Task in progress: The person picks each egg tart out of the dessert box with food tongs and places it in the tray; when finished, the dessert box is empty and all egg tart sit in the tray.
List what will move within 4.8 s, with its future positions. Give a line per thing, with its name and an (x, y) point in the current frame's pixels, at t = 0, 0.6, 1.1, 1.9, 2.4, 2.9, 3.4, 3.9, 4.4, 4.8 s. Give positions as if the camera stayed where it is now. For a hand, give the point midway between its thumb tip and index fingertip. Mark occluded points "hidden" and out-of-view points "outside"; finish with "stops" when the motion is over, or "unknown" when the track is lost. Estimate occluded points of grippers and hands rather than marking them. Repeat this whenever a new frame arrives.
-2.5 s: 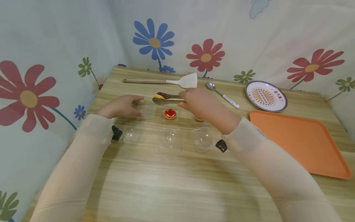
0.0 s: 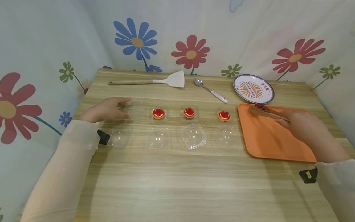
metal food tongs: (273, 114) (273, 115) (273, 115) (273, 116) (256, 110) (207, 108) (182, 112) (177, 111) (175, 112) (174, 112)
egg tart with red topping: (257, 108) (257, 109) (255, 112) (253, 114) stops
right hand: (272, 121) (271, 122) (271, 123) (270, 125) (249, 115) (208, 113) (181, 116) (176, 115) (174, 117) (174, 117)

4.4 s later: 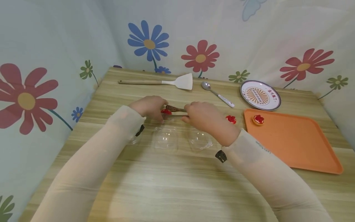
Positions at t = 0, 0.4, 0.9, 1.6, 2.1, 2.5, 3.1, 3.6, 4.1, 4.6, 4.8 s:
metal food tongs: (184, 113) (182, 113) (182, 113) (183, 111) (191, 109) (213, 108) (259, 111) (294, 118) (307, 124) stops
egg tart with red topping: (166, 113) (166, 113) (166, 112) (167, 110) (172, 107) (194, 103) (243, 104) (278, 110) (293, 117) (291, 118) (290, 119)
right hand: (183, 118) (182, 117) (182, 117) (182, 116) (192, 116) (213, 115) (255, 118) (290, 124) (305, 134) stops

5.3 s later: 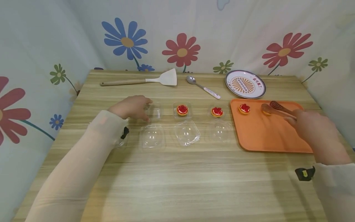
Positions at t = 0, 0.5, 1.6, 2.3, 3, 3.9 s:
metal food tongs: (284, 112) (285, 113) (220, 109) (202, 111) (200, 111) (199, 111)
left hand: (148, 111) (148, 111) (169, 108) (178, 110) stops
right hand: (285, 122) (286, 123) (219, 117) (200, 115) stops

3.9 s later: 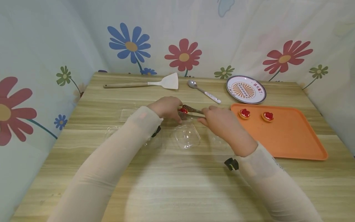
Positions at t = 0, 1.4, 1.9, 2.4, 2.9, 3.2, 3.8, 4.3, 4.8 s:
metal food tongs: (200, 114) (253, 101) (287, 105) (303, 112) (306, 121) (307, 122) (307, 124) (310, 123) (307, 115)
egg tart with red topping: (184, 112) (236, 93) (273, 96) (290, 102) (295, 112) (295, 114) stops
left hand: (178, 114) (178, 113) (179, 113) (179, 113) (179, 112) (179, 112) (179, 112) (180, 112) (185, 109)
right hand: (198, 119) (251, 110) (284, 112) (299, 120) (306, 129) (308, 131) (307, 131) (308, 128) (303, 125)

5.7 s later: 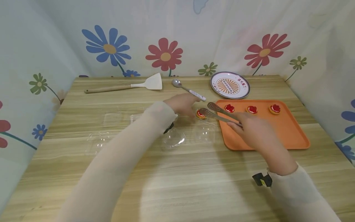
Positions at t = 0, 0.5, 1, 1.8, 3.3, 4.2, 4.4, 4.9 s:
metal food tongs: (225, 116) (222, 118) (220, 118) (218, 119) (218, 119) (224, 115) (229, 114) (248, 113)
egg tart with red topping: (202, 113) (202, 113) (202, 113) (202, 113) (203, 112) (209, 107) (214, 105) (234, 103)
right hand: (225, 121) (220, 121) (218, 121) (215, 123) (215, 122) (223, 119) (227, 118) (245, 120)

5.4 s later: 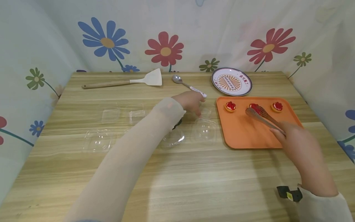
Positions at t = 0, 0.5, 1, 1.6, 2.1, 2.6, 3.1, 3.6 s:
metal food tongs: (270, 121) (274, 128) (274, 129) (275, 127) (238, 134) (218, 153) (215, 154) (213, 155)
egg tart with red topping: (256, 110) (261, 118) (260, 119) (257, 121) stops
left hand: (199, 108) (199, 108) (199, 108) (199, 108) (199, 108) (199, 108) (195, 104) (158, 95)
right hand: (266, 130) (270, 135) (270, 136) (272, 131) (240, 142) (220, 155) (216, 157) (215, 157)

